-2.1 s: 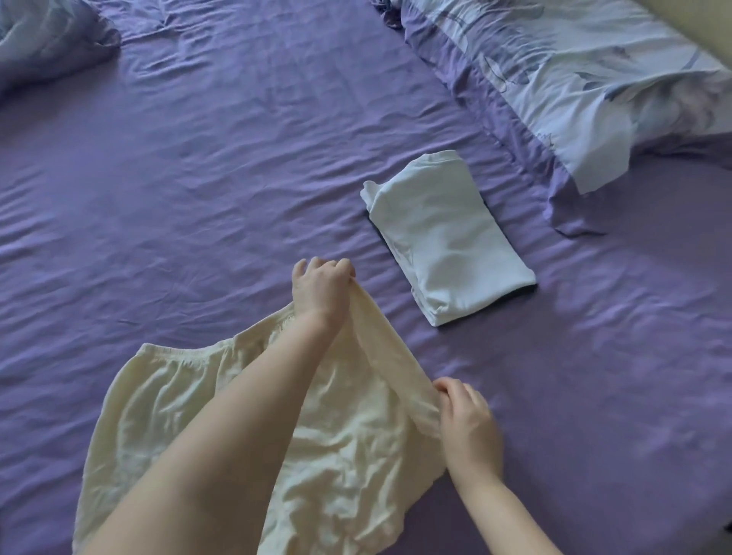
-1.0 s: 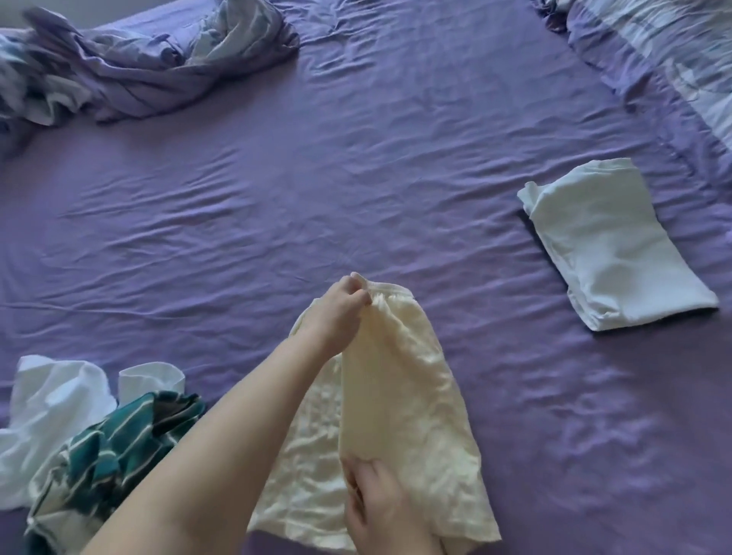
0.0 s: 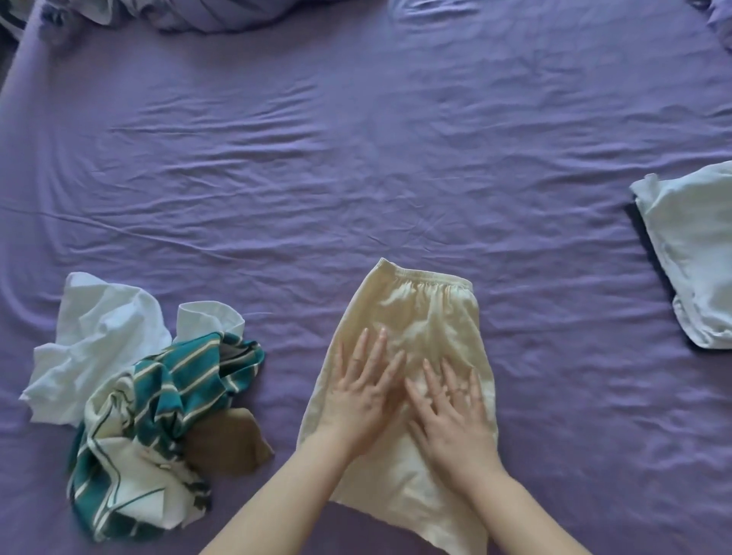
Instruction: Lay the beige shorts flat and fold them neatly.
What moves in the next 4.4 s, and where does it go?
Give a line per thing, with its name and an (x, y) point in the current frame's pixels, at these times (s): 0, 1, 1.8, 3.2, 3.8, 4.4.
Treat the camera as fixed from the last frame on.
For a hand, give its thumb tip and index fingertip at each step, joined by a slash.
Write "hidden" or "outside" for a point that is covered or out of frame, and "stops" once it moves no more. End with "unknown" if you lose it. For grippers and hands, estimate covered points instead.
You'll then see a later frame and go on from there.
beige shorts: (403, 406) (400, 376) (418, 356) (432, 335) (417, 345) (495, 319)
left hand: (397, 391)/(396, 356) (375, 479)/(383, 458) (368, 306)/(380, 308) (376, 353)/(419, 311) (396, 355)/(345, 335) (476, 309)/(438, 266)
right hand: (414, 423)/(410, 388) (437, 519)/(432, 494) (483, 365)/(466, 344) (500, 405)/(467, 353) (421, 309)/(428, 267) (533, 276)/(522, 233)

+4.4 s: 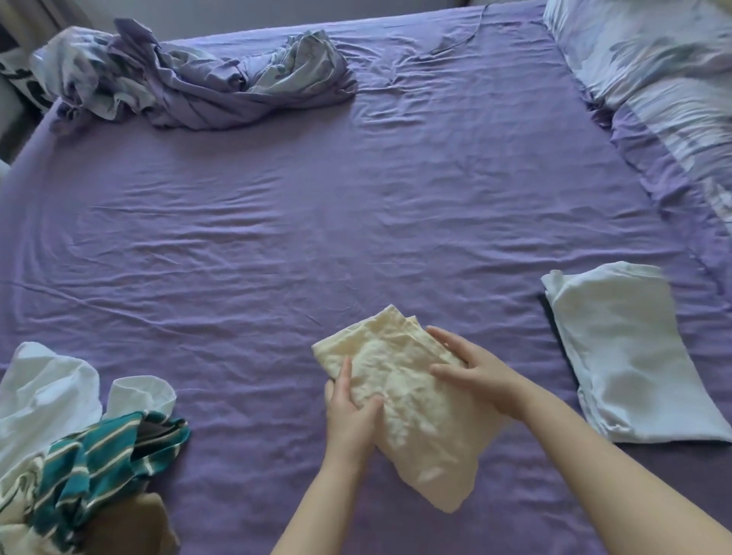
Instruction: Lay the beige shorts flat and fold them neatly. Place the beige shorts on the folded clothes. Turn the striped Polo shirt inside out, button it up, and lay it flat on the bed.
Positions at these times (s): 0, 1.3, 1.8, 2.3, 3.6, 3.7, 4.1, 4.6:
beige shorts: (414, 403) (639, 348) (630, 327) stops
green striped polo shirt: (91, 490) (91, 490) (91, 490) (91, 490) (151, 479) (150, 456) (166, 356) (345, 335)
left hand: (379, 398)/(350, 353) (641, 395)/(601, 323) (542, 396)/(514, 354) (342, 472)/(322, 458) outside/(3, 454) outside outside unknown
right hand: (428, 368)/(423, 326) (623, 372)/(631, 335) (575, 381)/(581, 350) (380, 464)/(385, 426) (119, 445)/(94, 418) (121, 422)/(104, 389) outside unknown

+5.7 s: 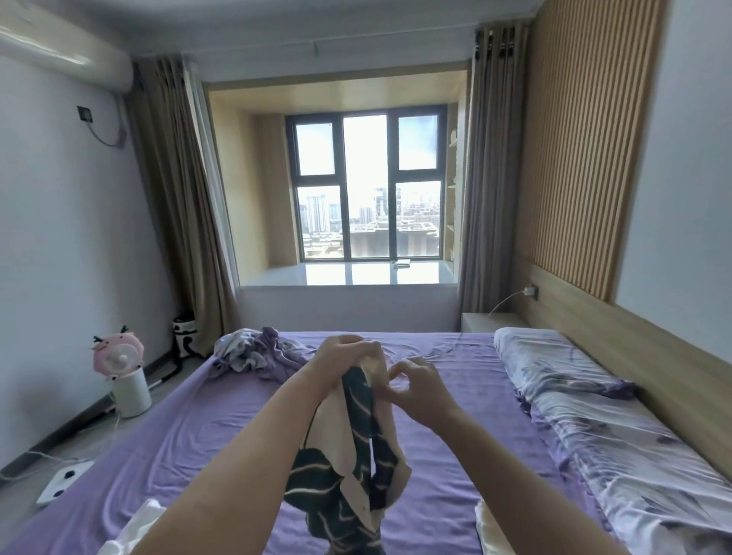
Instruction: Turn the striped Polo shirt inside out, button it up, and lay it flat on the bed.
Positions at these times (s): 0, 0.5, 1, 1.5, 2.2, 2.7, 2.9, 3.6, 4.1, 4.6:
green striped polo shirt: (349, 469) (353, 463) (355, 459) (388, 494) (451, 479) (429, 506) (414, 494) outside outside outside
left hand: (380, 344)/(378, 351) (332, 387)/(333, 369) (360, 396)/(349, 396) (322, 426)/(344, 398) (404, 493)/(401, 442) (377, 433)/(372, 437) (383, 425)/(369, 425) (340, 531)/(351, 536) (324, 554)/outside (310, 535)/(313, 530)
right hand: (374, 385)/(386, 385) (385, 344)/(384, 339) (413, 334)/(398, 334) (421, 354)/(415, 354) (428, 334)/(418, 339) (444, 351)/(437, 358) (447, 347)/(442, 354) (377, 482)/(382, 497) (371, 543)/outside (377, 511)/(373, 515)

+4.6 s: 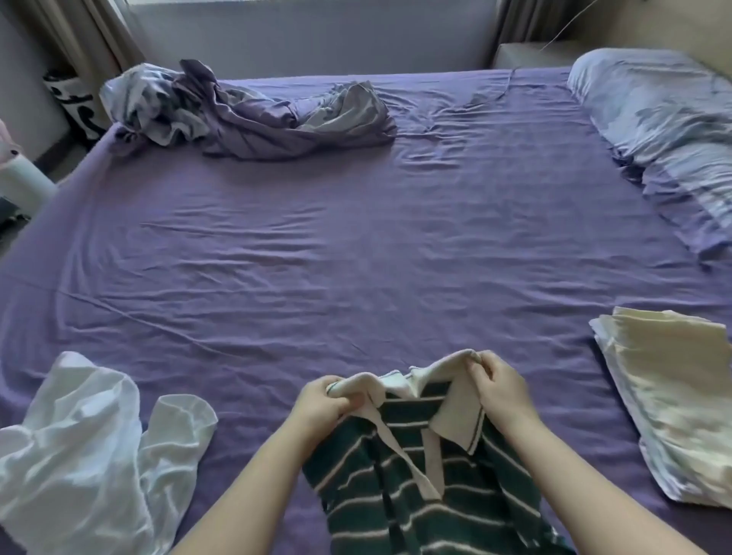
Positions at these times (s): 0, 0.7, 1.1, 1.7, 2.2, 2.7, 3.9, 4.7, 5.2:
green striped polo shirt: (426, 492) (420, 497) (422, 492) (396, 458) (427, 470) (454, 479) (461, 463) (441, 464) (444, 471)
left hand: (356, 401)/(359, 391) (358, 420)/(360, 399) (352, 420)/(363, 392) (317, 393)/(332, 356) (411, 375)/(415, 368) (478, 385)/(476, 392) (473, 360)/(459, 345) (392, 368)/(410, 356) (376, 361)/(394, 340)
right hand: (468, 358)/(461, 363) (382, 364)/(389, 365) (394, 359)/(400, 367) (390, 339)/(382, 330) (457, 376)/(446, 367) (518, 438)/(514, 424) (543, 362)/(528, 355) (433, 375)/(427, 373) (429, 378)/(427, 379)

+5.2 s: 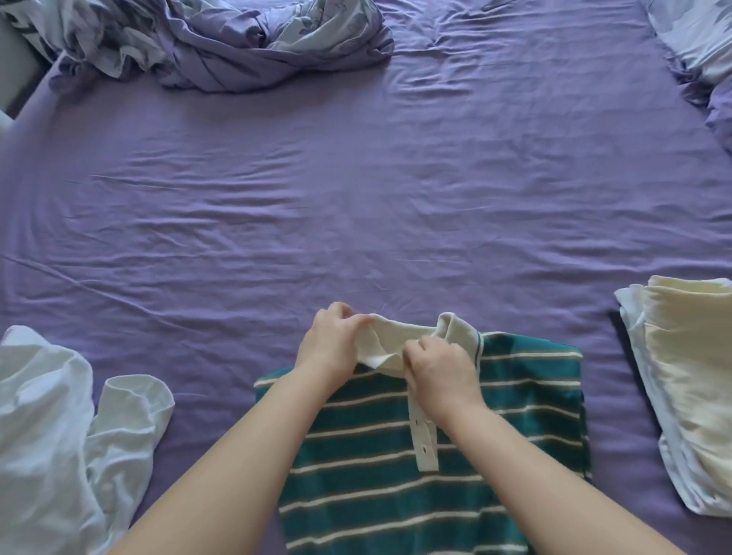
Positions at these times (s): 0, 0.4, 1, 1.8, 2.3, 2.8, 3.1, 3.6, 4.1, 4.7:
green striped polo shirt: (421, 469) (424, 487) (426, 499) (425, 490) stops
left hand: (351, 340)/(373, 314) (415, 422)/(427, 408) (420, 442)/(422, 432) (428, 444)/(430, 431) (421, 438)/(426, 426) (424, 433)/(426, 422) (422, 439)/(427, 426) (433, 440)/(412, 435) (419, 437)/(418, 432) (421, 411)/(423, 405)
right hand: (411, 362)/(409, 362) (431, 428)/(427, 423) (427, 439)/(426, 437) (429, 428)/(428, 434) (420, 445)/(424, 447) (428, 441)/(426, 436) (428, 436)/(423, 425) (432, 429)/(427, 429) (432, 426)/(431, 422) (425, 410)/(423, 409)

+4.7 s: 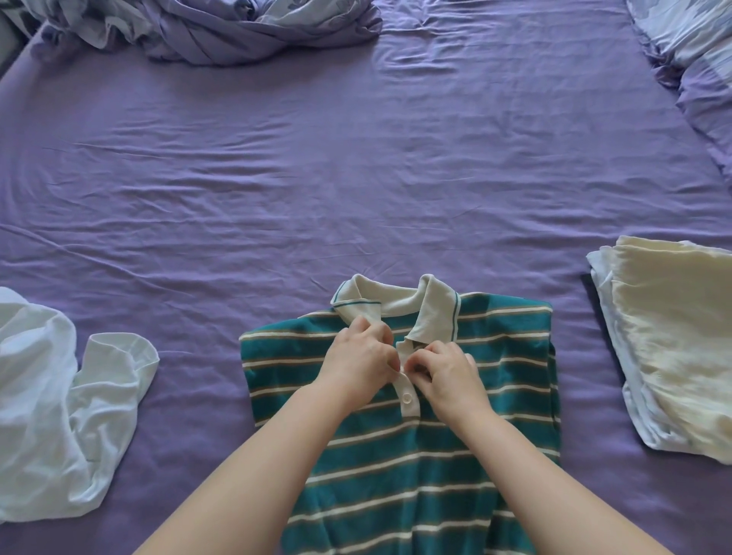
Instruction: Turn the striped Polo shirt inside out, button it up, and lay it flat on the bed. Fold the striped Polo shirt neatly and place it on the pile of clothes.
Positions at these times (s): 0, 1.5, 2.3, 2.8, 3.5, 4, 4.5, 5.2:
left hand: (401, 363)/(404, 359) (411, 350)/(414, 346) (412, 364)/(408, 356) (403, 348)/(407, 332) (352, 321)/(361, 326) (366, 326)/(385, 311) (391, 380)/(394, 325) (372, 378)/(337, 341)
right hand: (405, 363)/(403, 364) (406, 353)/(409, 347) (409, 362)/(412, 350) (407, 355)/(417, 353) (385, 325)/(374, 300) (414, 329)/(402, 318) (456, 392)/(431, 339) (486, 373)/(493, 328)

